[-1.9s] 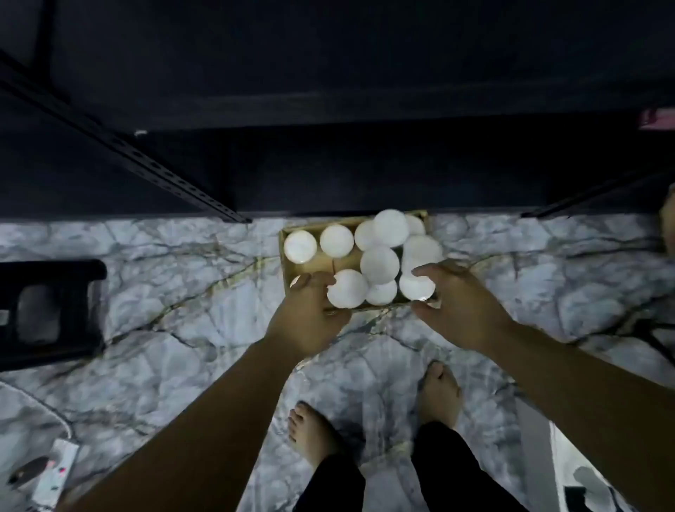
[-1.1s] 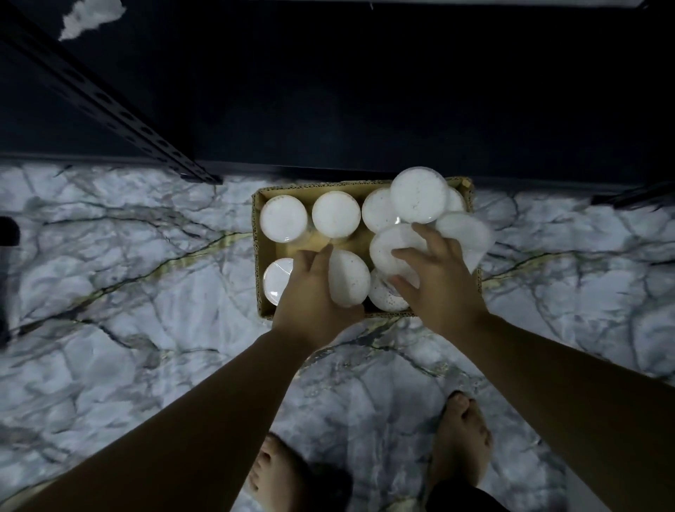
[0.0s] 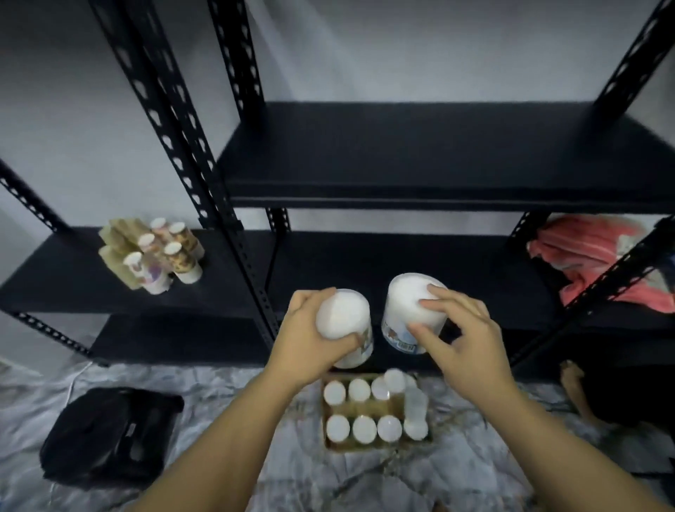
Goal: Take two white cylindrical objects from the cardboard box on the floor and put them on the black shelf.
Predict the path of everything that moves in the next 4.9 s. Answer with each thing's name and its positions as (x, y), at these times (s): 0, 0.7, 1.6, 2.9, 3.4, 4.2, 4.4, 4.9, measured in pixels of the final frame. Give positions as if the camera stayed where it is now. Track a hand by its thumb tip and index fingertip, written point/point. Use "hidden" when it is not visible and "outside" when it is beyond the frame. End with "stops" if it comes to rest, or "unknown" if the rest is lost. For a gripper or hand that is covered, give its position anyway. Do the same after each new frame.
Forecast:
white cylindrical cotton swab tub: (345, 326) (314, 155) (327, 151) (286, 104) (281, 94) stops
white cylindrical cotton swab tub: (412, 312) (380, 137) (380, 150) (319, 101) stops
left hand: (359, 337)/(340, 290) (332, 154)/(309, 112) (336, 153)/(329, 134) (287, 92)/(282, 82) (297, 114)/(283, 77) (329, 211)/(316, 181) (324, 277)/(318, 248) (340, 370)/(336, 346)
right hand: (413, 332)/(419, 308) (382, 142)/(387, 119) (404, 157)/(396, 138) (313, 96)/(314, 85) (325, 96)/(323, 66) (357, 205)/(359, 189) (352, 283)/(353, 266) (393, 367)/(396, 357)

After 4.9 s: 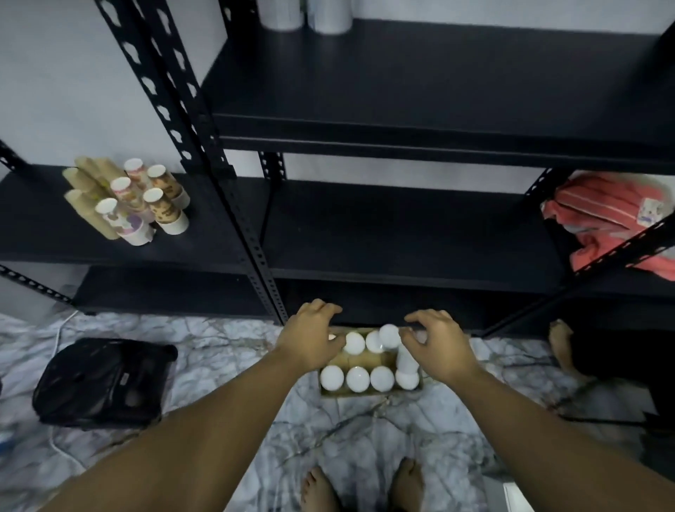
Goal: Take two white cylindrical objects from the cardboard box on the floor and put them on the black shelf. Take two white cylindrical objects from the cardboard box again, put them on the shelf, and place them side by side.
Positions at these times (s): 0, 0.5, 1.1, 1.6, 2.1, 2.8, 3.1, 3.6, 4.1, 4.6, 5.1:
white cylindrical cotton swab tub: (389, 337) (389, 337) (390, 335) (388, 344) (361, 400) (344, 361) (318, 280) (342, 64) (333, 55) (333, 46) (286, 23)
white cylindrical cotton swab tub: (407, 359) (407, 359) (409, 353) (416, 358) (427, 406) (423, 355) (418, 275) (442, 69) (403, 57) (393, 58) (340, 27)
left hand: (345, 335)/(340, 308) (383, 359)/(381, 341) (392, 352)/(386, 329) (393, 351)/(386, 336) (367, 403)/(354, 391) (349, 370)/(333, 342) (318, 291)/(301, 253) (352, 65)/(323, 23) (343, 70)/(320, 25) (345, 67)/(340, 42) (290, 37)/(288, 14)
right hand: (403, 332)/(405, 321) (424, 363)/(427, 353) (406, 363)/(414, 349) (411, 364)/(422, 354) (423, 411)/(438, 401) (420, 370)/(441, 339) (418, 296)/(443, 255) (443, 91)/(473, 27) (404, 84)/(418, 24) (417, 76)/(411, 43) (349, 37)/(349, 16)

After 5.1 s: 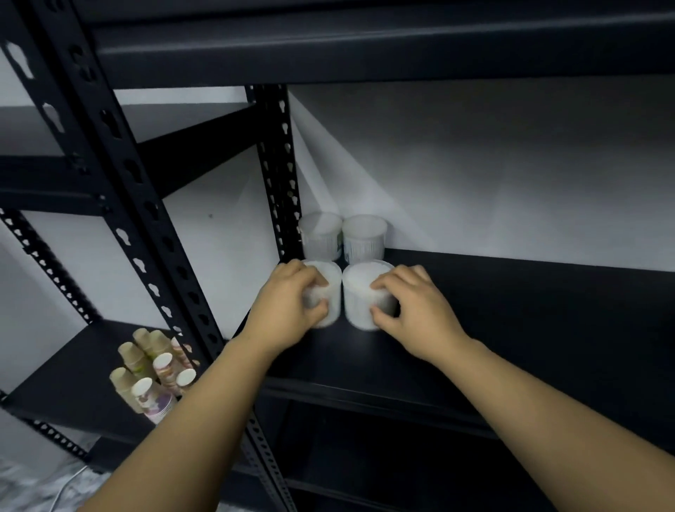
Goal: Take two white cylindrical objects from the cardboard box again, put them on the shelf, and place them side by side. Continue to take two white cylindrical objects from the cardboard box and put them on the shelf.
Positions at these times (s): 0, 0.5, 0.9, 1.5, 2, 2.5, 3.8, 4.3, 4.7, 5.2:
white cylindrical cotton swab tub: (321, 292) (317, 265) (317, 265) (310, 260) stops
white cylindrical cotton swab tub: (368, 295) (357, 269) stops
left hand: (322, 305)/(322, 287) (321, 270)/(319, 256) (320, 269)/(320, 252) (386, 411)/(378, 367) outside outside outside outside outside outside
right hand: (375, 310)/(376, 289) (353, 277)/(359, 262) (353, 279)/(359, 259) (422, 414)/(422, 379) outside outside outside outside outside outside

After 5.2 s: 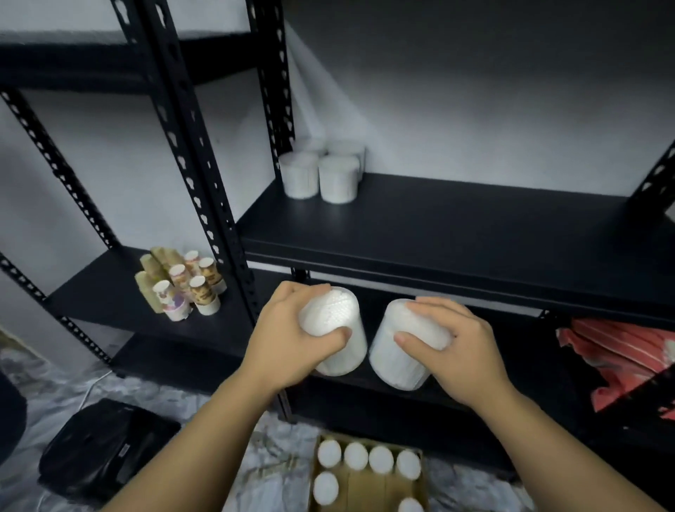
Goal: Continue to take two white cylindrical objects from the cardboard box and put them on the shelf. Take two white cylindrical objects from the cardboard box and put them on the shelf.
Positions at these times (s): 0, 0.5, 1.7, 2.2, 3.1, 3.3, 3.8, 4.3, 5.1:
white cylindrical cotton swab tub: (334, 330) (292, 216) (294, 195) (288, 200) stops
white cylindrical cotton swab tub: (407, 344) (347, 216) (337, 203) stops
white cylindrical cotton swab tub: (326, 489) (326, 489) (326, 489) (326, 489) (326, 489) (326, 489) (326, 489) (329, 489) (360, 465)
white cylindrical cotton swab tub: (410, 506) (410, 506) (410, 506) (410, 506) (410, 506) (410, 506) (410, 506) outside (405, 480)
left hand: (344, 331)/(335, 286) (300, 209)/(291, 179) (303, 196)/(283, 166) (332, 293)/(327, 274) (356, 473)/(359, 456) (345, 495)/(344, 475) (338, 508)/(331, 486) (339, 508)/(327, 473) (360, 481)/(357, 445)
right hand: (401, 339)/(407, 306) (324, 199)/(346, 183) (314, 201)/(348, 172) (404, 308)/(411, 299) (449, 506)/(452, 490) outside/(432, 507) outside outside/(416, 507) (401, 483)/(411, 459)

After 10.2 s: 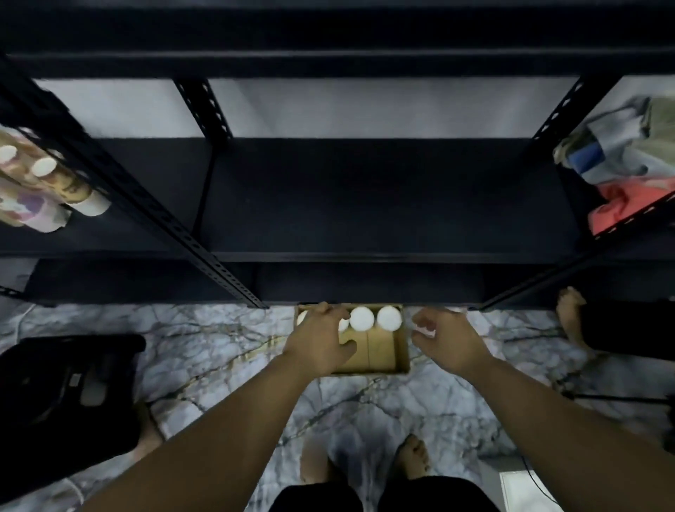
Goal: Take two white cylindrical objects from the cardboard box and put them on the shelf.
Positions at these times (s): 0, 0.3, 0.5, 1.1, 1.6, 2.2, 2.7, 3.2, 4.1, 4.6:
white cylindrical cotton swab tub: (362, 319) (362, 319) (362, 319) (365, 319) (369, 331) (365, 352) (336, 288) outside outside outside
white cylindrical cotton swab tub: (389, 319) (389, 319) (389, 319) (385, 319) (397, 331) (426, 351) (450, 277) outside outside outside
left hand: (356, 345)/(349, 317) (366, 345)/(357, 324) (365, 344)/(358, 325) (372, 330)/(362, 309) (378, 332)/(368, 312) (383, 353)/(362, 304) (370, 288)/(340, 206) outside outside outside
right hand: (415, 336)/(415, 326) (400, 348)/(404, 335) (390, 343)/(395, 331) (377, 327)/(386, 309) (391, 339)/(398, 319) (408, 360)/(414, 320) (420, 291)/(435, 229) (419, 30)/outside outside outside

